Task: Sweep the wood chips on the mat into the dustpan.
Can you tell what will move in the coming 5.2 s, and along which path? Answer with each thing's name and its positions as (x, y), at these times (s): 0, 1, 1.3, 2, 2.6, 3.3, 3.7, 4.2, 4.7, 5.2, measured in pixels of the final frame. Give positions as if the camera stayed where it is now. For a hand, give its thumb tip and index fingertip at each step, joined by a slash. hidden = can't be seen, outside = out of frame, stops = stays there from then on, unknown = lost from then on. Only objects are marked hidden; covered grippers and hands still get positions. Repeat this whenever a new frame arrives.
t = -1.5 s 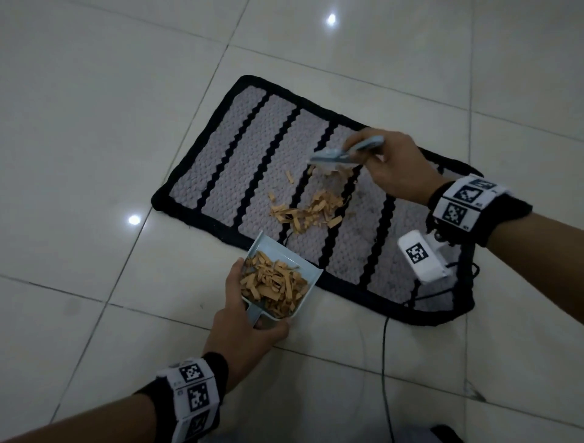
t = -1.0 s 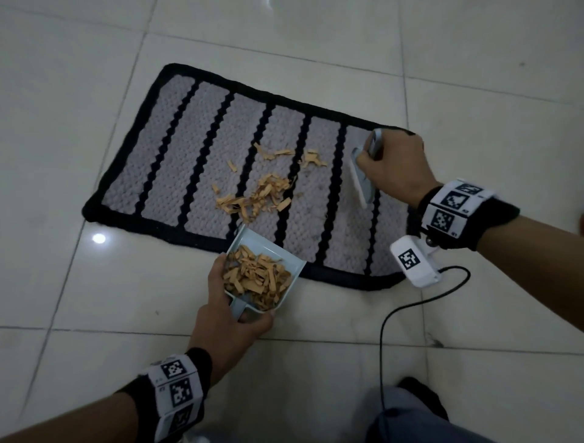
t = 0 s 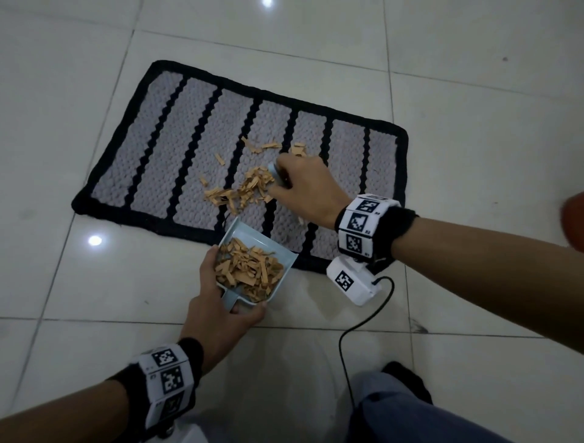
light blue dustpan: (253, 264) (263, 267) (258, 266) (238, 268) (218, 288) (236, 285) stops
small light blue hand brush: (276, 175) (270, 175) (288, 112) (248, 142) (238, 182) (248, 210) (237, 213) (238, 163) (265, 183) (233, 140)
pile of wood chips: (245, 188) (241, 192) (249, 191) (248, 194) (258, 198) (261, 215) (259, 218) (265, 197) (271, 204) (275, 200)
left hand: (265, 307)/(222, 248) (273, 309)/(228, 249) (270, 307)/(227, 249) (252, 309)/(203, 253) (237, 328)/(177, 278) (254, 320)/(197, 275) stops
right hand: (275, 183)/(287, 184) (274, 177)/(275, 175) (303, 105)/(296, 110) (259, 140)/(254, 137) (271, 180)/(254, 181) (279, 197)/(262, 205) (269, 203)/(250, 209) (261, 148)/(248, 150) (293, 165)/(275, 173) (243, 134)/(238, 132)

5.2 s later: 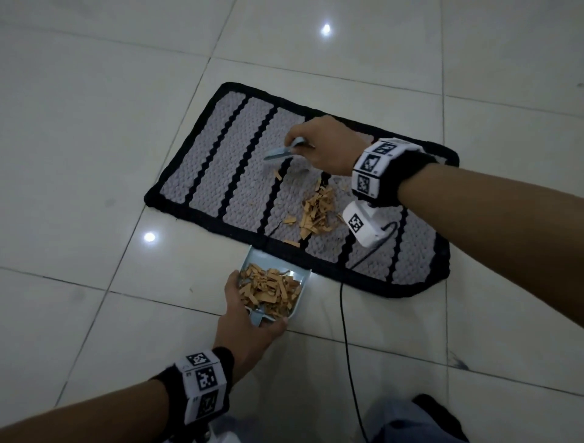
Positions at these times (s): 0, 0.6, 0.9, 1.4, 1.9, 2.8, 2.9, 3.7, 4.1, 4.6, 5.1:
small light blue hand brush: (284, 152) (330, 148) (323, 163) (309, 168) (295, 202) (318, 201) (329, 204) (346, 190) (295, 227) (344, 176) (418, 195)
pile of wood chips: (316, 211) (315, 210) (315, 211) (307, 223) (305, 228) (302, 223) (304, 224) (291, 226) stops
right hand: (294, 146)/(289, 145) (343, 144)/(339, 142) (322, 168)/(331, 176) (310, 170)/(313, 178) (316, 204)/(303, 204) (311, 209)/(321, 207) (321, 191)/(329, 191) (338, 177)/(345, 178) (296, 234)/(298, 225) (343, 156)/(348, 159) (419, 183)/(428, 198)

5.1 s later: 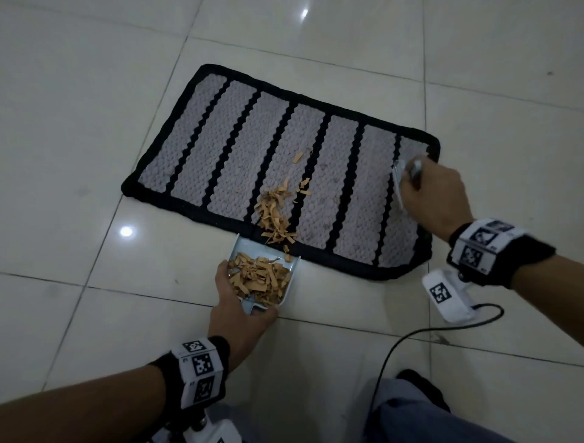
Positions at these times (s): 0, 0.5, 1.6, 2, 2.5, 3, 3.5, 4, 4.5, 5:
small light blue hand brush: (403, 180) (323, 199) (396, 202) (338, 215) (342, 204) (313, 155) (281, 180) (270, 188) (282, 242) (258, 183)
pile of wood chips: (274, 214) (274, 214) (274, 214) (274, 214) (274, 214) (274, 214) (273, 217) (269, 234) (273, 236) (281, 246)
left hand: (276, 306)/(226, 260) (276, 305)/(226, 260) (276, 307)/(227, 261) (275, 306)/(226, 260) (275, 305)/(225, 259) (276, 305)/(225, 259) (279, 305)/(229, 259) (272, 307)/(232, 259) (256, 312)/(234, 261) (255, 316)/(233, 264)
right hand: (405, 167)/(413, 182) (321, 208)/(323, 209) (417, 184)/(414, 191) (333, 218)/(346, 222) (347, 187)/(355, 193) (330, 152)/(329, 154) (295, 189)/(284, 187) (291, 190)/(276, 184) (310, 245)/(287, 250) (285, 187)/(267, 185)

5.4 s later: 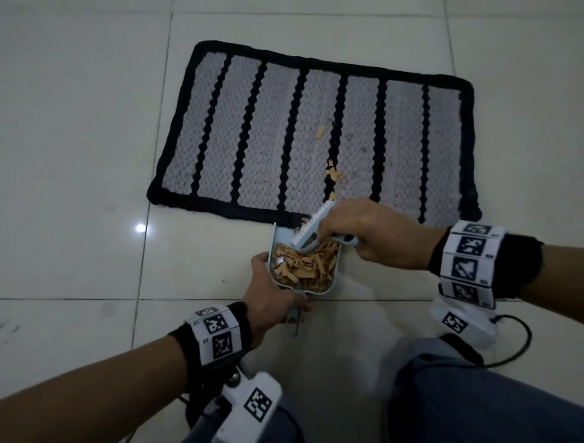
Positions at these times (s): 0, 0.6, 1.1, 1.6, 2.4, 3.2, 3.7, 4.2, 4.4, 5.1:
small light blue hand brush: (315, 228) (321, 135) (306, 230) (325, 143) (387, 157) (370, 186) (362, 232) (353, 196) (372, 192) (359, 170)
pile of wood chips: (317, 249) (321, 235) (310, 253) (320, 237) (319, 239) (304, 246) (299, 254) (300, 258) (301, 253) (304, 251)
left hand: (312, 304)/(280, 258) (306, 304)/(276, 256) (308, 304)/(280, 254) (306, 304)/(278, 256) (308, 301)/(281, 258) (307, 303)/(280, 258) (297, 301)/(272, 267) (295, 307)/(273, 268) (299, 300)/(275, 262) (300, 298)/(277, 261)
right hand: (351, 237)/(325, 240) (344, 136)/(331, 132) (339, 242)/(317, 238) (346, 147)/(334, 147) (382, 164)/(389, 168) (362, 171)/(371, 170) (356, 227)/(371, 227) (361, 179)/(376, 187) (377, 174)/(393, 180) (363, 158)/(372, 162)

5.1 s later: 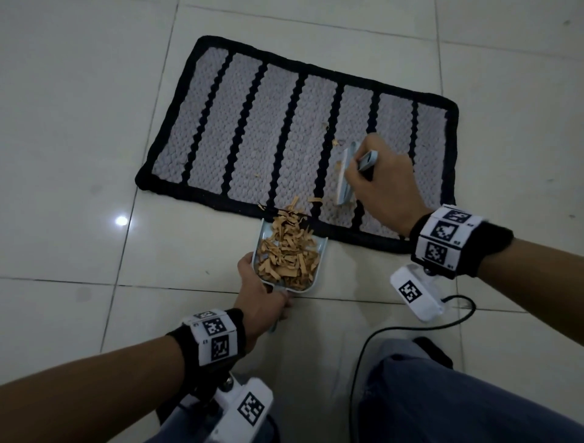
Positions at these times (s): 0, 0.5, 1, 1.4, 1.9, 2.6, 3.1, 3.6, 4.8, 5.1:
light blue dustpan: (289, 257) (286, 256) (284, 256) (286, 255) (275, 275) (283, 263) (287, 260) (291, 257) stops
small light blue hand brush: (349, 172) (285, 227) (283, 210) (288, 214) (340, 179) (342, 242) (355, 187) (361, 129) (286, 187) (315, 204)
pile of wood chips: (289, 248) (284, 255) (284, 254) (286, 256) (278, 274) (285, 262) (288, 259) (292, 257) stops
left hand: (283, 293)/(262, 256) (284, 293)/(262, 255) (278, 294)/(258, 255) (280, 295)/(259, 257) (270, 313)/(249, 271) (273, 301)/(257, 258) (279, 295)/(261, 256) (289, 294)/(265, 256) stops
right hand: (353, 160)/(362, 165) (297, 238)/(293, 232) (302, 211)/(290, 216) (307, 215)/(295, 215) (348, 172)/(345, 174) (332, 241)/(348, 235) (367, 160)/(377, 174) (363, 135)/(363, 127) (304, 194)/(291, 191) (332, 205)/(316, 202)

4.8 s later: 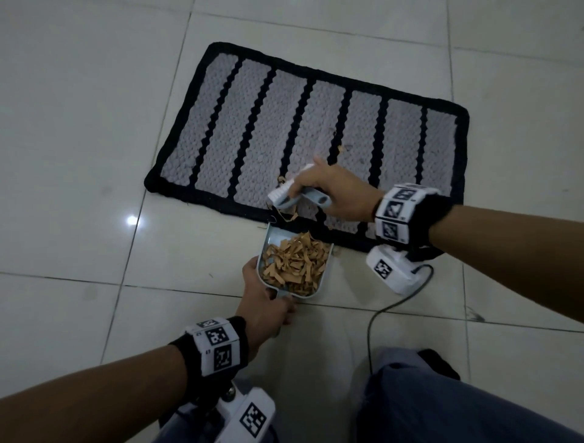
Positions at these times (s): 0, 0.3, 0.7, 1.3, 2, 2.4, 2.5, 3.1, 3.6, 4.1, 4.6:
light blue dustpan: (295, 261) (295, 261) (294, 262) (295, 261) (291, 261) (285, 264) (282, 265) (286, 272) (285, 269) (283, 270) (279, 262)
small light blue hand brush: (291, 192) (319, 209) (287, 174) (301, 192) (319, 217) (361, 215) (368, 232) (331, 229) (324, 219) (290, 234) (278, 266)
pile of wood chips: (295, 261) (295, 261) (294, 262) (296, 263) (292, 262) (286, 265) (283, 266) (285, 277) (285, 272) (282, 273) (267, 277)
left hand: (289, 300)/(270, 260) (290, 301)/(270, 259) (288, 302)/(269, 260) (287, 299)/(269, 261) (285, 299)/(266, 261) (280, 298)/(261, 260) (276, 299)/(256, 260) (281, 298)/(259, 260) (280, 296)/(256, 257) (280, 302)/(256, 264) (284, 301)/(263, 260)
right hand: (309, 199)/(296, 196) (337, 211)/(321, 208) (309, 175)/(288, 172) (319, 195)/(303, 193) (339, 217)/(321, 216) (367, 210)/(362, 209) (366, 223)/(365, 225) (334, 233)/(340, 236) (329, 221)/(328, 217) (301, 240)/(294, 236) (296, 287)/(283, 271)

